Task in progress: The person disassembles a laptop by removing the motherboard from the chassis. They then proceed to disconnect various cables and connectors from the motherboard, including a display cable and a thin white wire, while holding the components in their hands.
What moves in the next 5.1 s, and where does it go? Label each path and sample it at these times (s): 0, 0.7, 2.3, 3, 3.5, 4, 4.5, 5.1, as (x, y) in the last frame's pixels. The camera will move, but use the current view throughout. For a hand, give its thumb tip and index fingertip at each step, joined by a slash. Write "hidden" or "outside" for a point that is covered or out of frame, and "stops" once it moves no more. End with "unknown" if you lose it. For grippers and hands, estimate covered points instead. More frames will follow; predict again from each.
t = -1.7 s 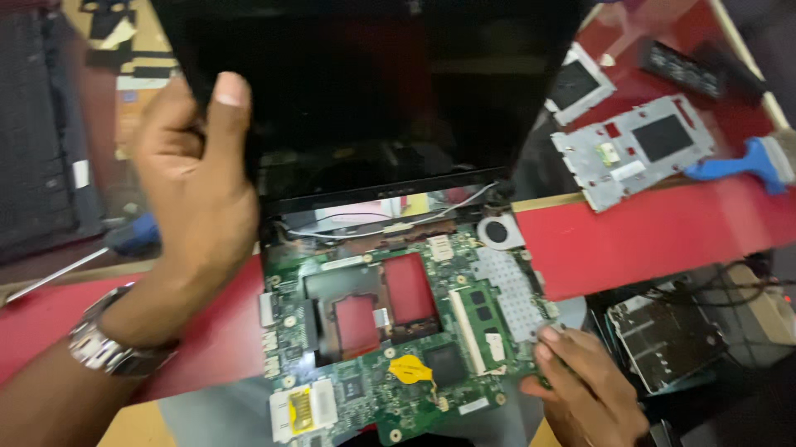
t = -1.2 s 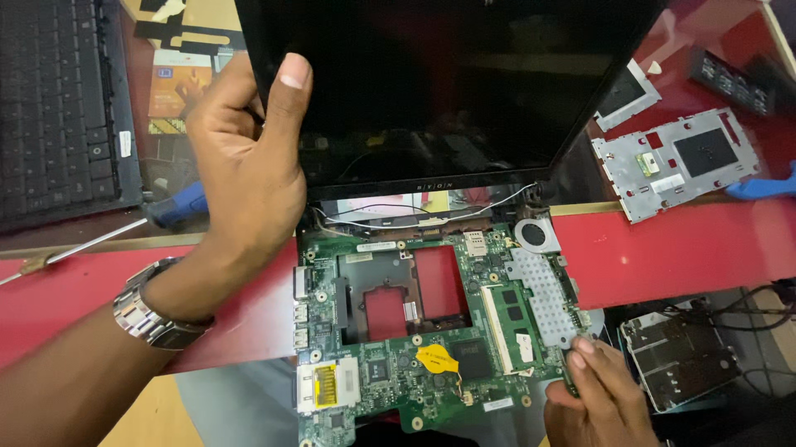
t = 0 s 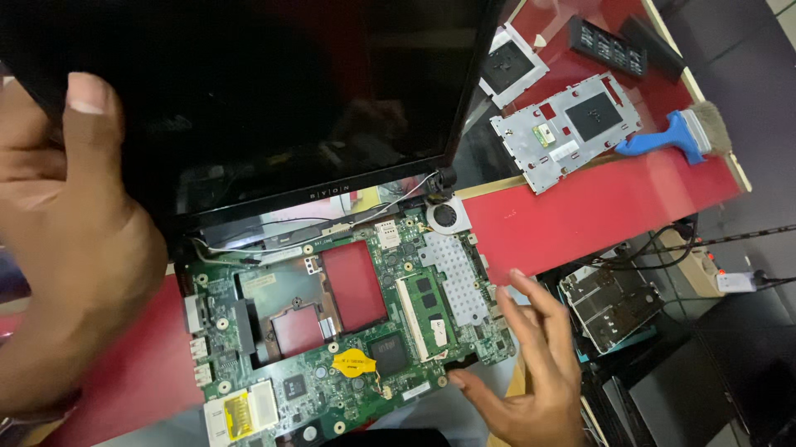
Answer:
black laptop chassis with screen: (311, 168) (311, 171) (389, 154) (494, 152) (439, 172) (385, 191) (376, 210) (399, 195)
green motherboard: (351, 338) (358, 341) (423, 296) (465, 253) (446, 283) (426, 314) (436, 316) (420, 308)
left hand: (85, 87)/(105, 147) (81, 83)/(96, 162) unknown
right hand: (454, 374)/(502, 295) (465, 364)/(532, 270) (481, 311)/(487, 304) (466, 332)/(454, 322) (533, 266)/(529, 247) (496, 255)/(500, 220) (518, 326)/(493, 321) (528, 316)/(513, 329)

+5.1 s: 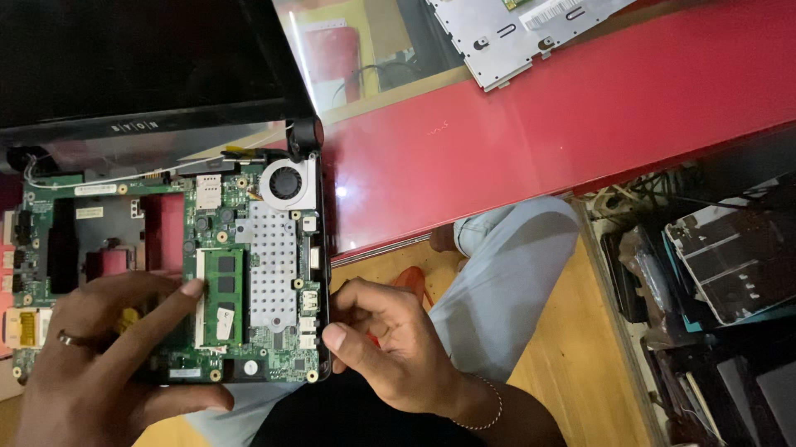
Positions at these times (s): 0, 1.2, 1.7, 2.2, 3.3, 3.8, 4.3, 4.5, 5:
black laptop chassis with screen: (143, 124) (147, 116) (142, 117) (151, 124) (147, 110) (133, 112) (134, 118) (62, 107) (116, 54)
green motherboard: (174, 276) (167, 267) (166, 268) (169, 270) (156, 262) (151, 267) (162, 277) (136, 285) (217, 275)
left hand: (225, 404)/(194, 293) (210, 390)/(184, 293) (207, 394)/(185, 296) (213, 393)/(187, 297) (202, 396)/(180, 291) (200, 399)/(177, 293) (211, 398)/(179, 299) (184, 433)/(148, 314) (40, 331)/outside
right hand: (328, 336)/(333, 344) (319, 369)/(329, 275) (327, 359)/(332, 272) (324, 364)/(332, 280) (317, 366)/(333, 288) (320, 364)/(333, 290) (318, 374)/(333, 300) (303, 384)/(320, 299) (391, 356)/(419, 298)

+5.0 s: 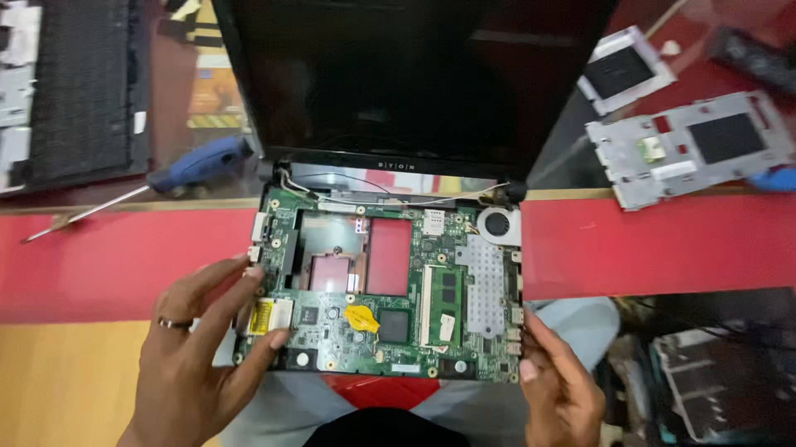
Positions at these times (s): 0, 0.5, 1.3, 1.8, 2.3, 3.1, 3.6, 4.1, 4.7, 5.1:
black laptop chassis with screen: (398, 149) (361, 128) (302, 154) (271, 97) (276, 95) (292, 98) (294, 96) (272, 99) (249, 108) (242, 115)
green motherboard: (386, 300) (370, 282) (372, 293) (373, 233) (383, 227) (409, 302) (619, 243) (473, 256) (471, 237) (453, 240)
left hand: (281, 335)/(253, 277) (258, 337)/(224, 262) (208, 68)/(217, 39) (141, 27)/outside (149, 23)/outside (181, 35)/(189, 13) (179, 36)/(188, 20) (172, 58)/(179, 66) (168, 81)/(171, 110) (168, 86)/(159, 125)
right hand: (525, 364)/(531, 323) (519, 332)/(518, 298) (518, 339)/(539, 307) (332, 341)/(317, 250) (326, 351)/(310, 251) outside/(377, 323) outside/(749, 133) (584, 246)/(540, 218) (562, 211)/(522, 187) (540, 204)/(499, 187)

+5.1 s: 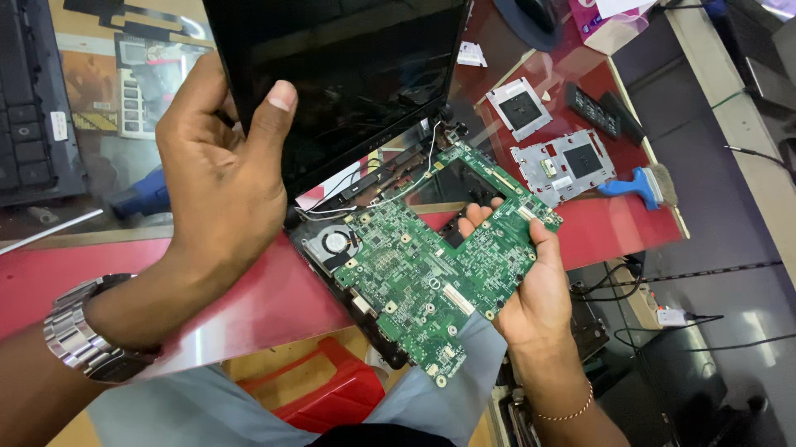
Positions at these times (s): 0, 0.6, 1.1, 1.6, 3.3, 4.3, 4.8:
black laptop chassis with screen: (354, 130) (352, 145) (350, 148) (350, 154) (419, 132) (437, 134) (467, 144)
green motherboard: (435, 255) (439, 248) (430, 247) (423, 249) (401, 271) (386, 243) (386, 243)
left hand: (282, 90)/(260, 127) (283, 93)/(286, 101) (283, 91)/(288, 75) (282, 93)/(251, 133) (277, 41)/outside outside/(375, 13) unknown
right hand: (533, 226)/(496, 211) (525, 220)/(493, 204) (517, 230)/(511, 249) (496, 239)/(508, 286) (487, 326)/(509, 296) (494, 349)/(506, 318) (516, 206)/(504, 202)

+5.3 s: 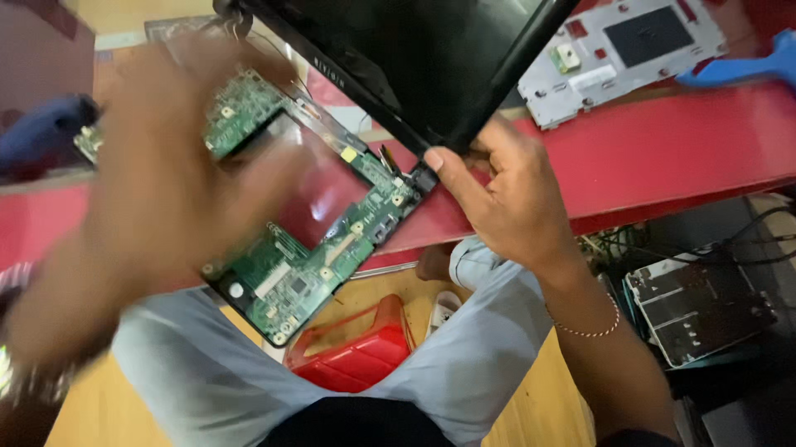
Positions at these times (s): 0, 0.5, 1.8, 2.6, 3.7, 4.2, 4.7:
black laptop chassis with screen: (361, 81) (356, 121) (368, 175) (363, 170) (360, 181) stops
green motherboard: (261, 186) (221, 184) (267, 249) (212, 239) stops
left hand: (361, 206)/(322, 161) (317, 314)/(317, 234) (267, 309)/(263, 249) (225, 362)/(210, 301) (228, 352)/(217, 325) (234, 351)/(230, 334) (218, 367)/(218, 344)
right hand: (433, 156)/(443, 154) (412, 198)/(433, 199) (357, 242)/(449, 169) (368, 238)/(448, 163) (361, 245)/(434, 168) stops

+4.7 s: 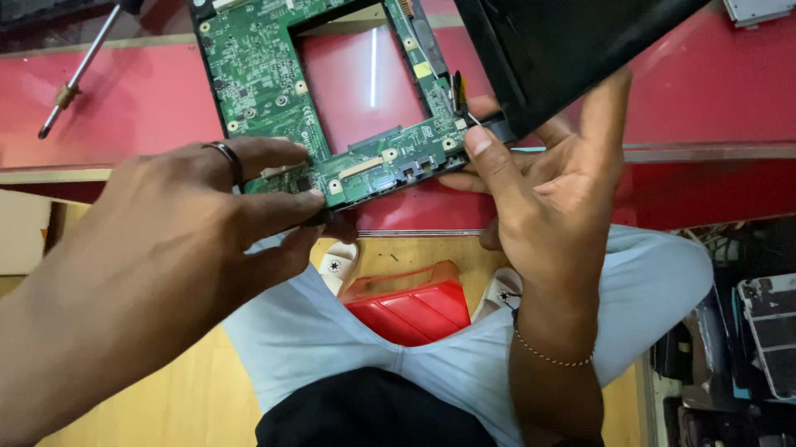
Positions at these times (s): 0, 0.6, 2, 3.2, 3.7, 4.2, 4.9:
black laptop chassis with screen: (498, 56) (501, 58) (505, 61) (508, 45) (504, 36) (505, 41) (505, 28)
green motherboard: (311, 118) (310, 106) (313, 102) (316, 101) (310, 94) (309, 99) (317, 90)
left hand: (306, 246)/(308, 224) (311, 224)/(277, 234) (311, 189)/(320, 193) (311, 201)/(313, 235) (305, 214)/(311, 202) (304, 214)/(314, 190) (320, 219)/(287, 169)
right hand: (476, 130)/(594, 34) (474, 129)/(579, 36) (471, 126)/(580, 30) (489, 117)/(609, 27) (483, 120)/(613, 19) (483, 120)/(618, 28) (514, 111)/(616, 24)

